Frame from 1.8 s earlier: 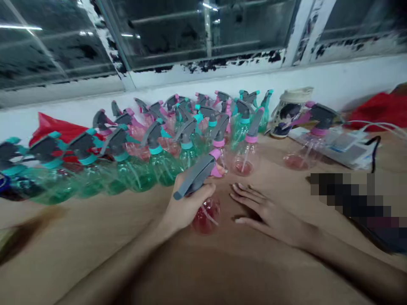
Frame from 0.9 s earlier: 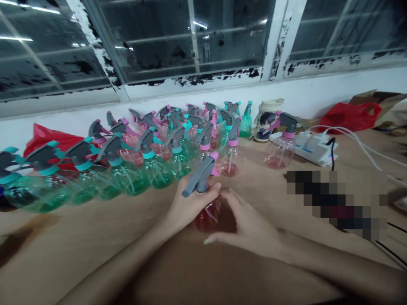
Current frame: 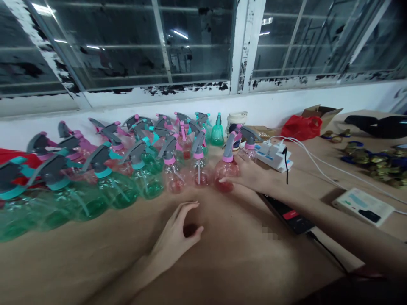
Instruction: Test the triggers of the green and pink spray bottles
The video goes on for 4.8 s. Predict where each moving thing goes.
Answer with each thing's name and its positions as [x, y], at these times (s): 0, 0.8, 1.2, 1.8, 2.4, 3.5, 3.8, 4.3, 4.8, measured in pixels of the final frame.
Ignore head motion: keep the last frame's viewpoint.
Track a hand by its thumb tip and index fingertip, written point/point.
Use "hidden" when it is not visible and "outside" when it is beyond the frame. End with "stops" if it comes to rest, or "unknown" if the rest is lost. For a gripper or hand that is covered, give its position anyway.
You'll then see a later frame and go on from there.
pink spray bottle with grey trigger head: [248, 150] [245, 154] [243, 155] [237, 189] [136, 264] [148, 235] [148, 234] [151, 232] [153, 231]
left hand: [195, 227]/[199, 208] [193, 228]/[199, 209] [193, 225]/[198, 208] [193, 221]/[194, 205] [134, 250]/[138, 214] [148, 220]/[151, 219] [149, 219]/[157, 217] [155, 218]/[161, 210] [157, 215]/[169, 196]
right hand: [222, 179]/[227, 160] [243, 162]/[243, 162] [246, 148]/[246, 148] [229, 184]/[241, 177] [124, 296]/[132, 252] [183, 233]/[179, 217] [183, 234]/[179, 217] [184, 235]/[179, 216] [190, 224]/[179, 215]

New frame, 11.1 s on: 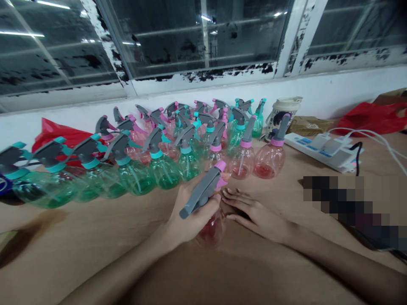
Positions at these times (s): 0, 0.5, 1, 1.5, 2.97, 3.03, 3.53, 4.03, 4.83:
pink spray bottle with grey trigger head: [208, 210] [206, 206] [220, 207] [273, 181] [283, 153] stops
green spray bottle with grey trigger head: [28, 180] [28, 180] [28, 180] [28, 180] [28, 180] [28, 180] [28, 180] [26, 199] outside
left hand: [215, 196]/[217, 198] [216, 193]/[217, 193] [259, 196]/[259, 180] [285, 227]/[274, 183] [223, 226]/[226, 211] [212, 233]/[217, 218] outside/[34, 287] [41, 197]/[18, 191] outside
right hand: [231, 220]/[221, 200] [232, 223]/[221, 197] [240, 275]/[235, 201] [322, 206]/[313, 171] [293, 237]/[280, 177] [274, 267]/[249, 197] outside outside/[59, 303] [111, 281]/[110, 276]

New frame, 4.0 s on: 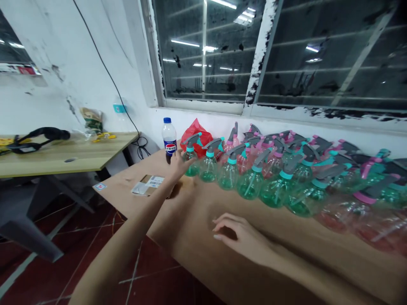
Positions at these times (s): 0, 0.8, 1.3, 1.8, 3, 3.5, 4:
green spray bottle with grey trigger head: [190, 158] [189, 167] [377, 256] outside [382, 239] [387, 238] [383, 237]
left hand: [193, 159]/[184, 151] [199, 168]/[189, 161] outside/[351, 229] outside [395, 234]/[402, 235] [393, 234]/[394, 236] [387, 234]/[389, 232]
right hand: [218, 237]/[216, 235] [258, 247]/[253, 242] outside/[358, 246] outside/[379, 249] [373, 276]/[348, 245] [374, 268]/[347, 245] [372, 269]/[345, 245]

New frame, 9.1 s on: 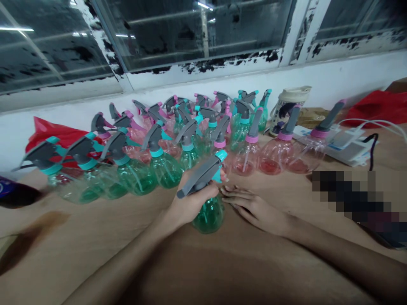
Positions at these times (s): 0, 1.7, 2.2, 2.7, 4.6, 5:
green spray bottle with grey trigger head: [207, 197] [207, 197] [208, 195] [207, 197] [16, 203] [6, 206]
left hand: [217, 187]/[220, 184] [216, 187]/[217, 184] [222, 185]/[224, 181] [223, 192]/[221, 183] [20, 191]/[26, 189] [8, 206]/[4, 207]
right hand: [236, 208]/[221, 201] [237, 208]/[221, 201] [236, 208]/[220, 201] [236, 207]/[220, 199] [180, 246]/[165, 232] [91, 254]/[86, 244]

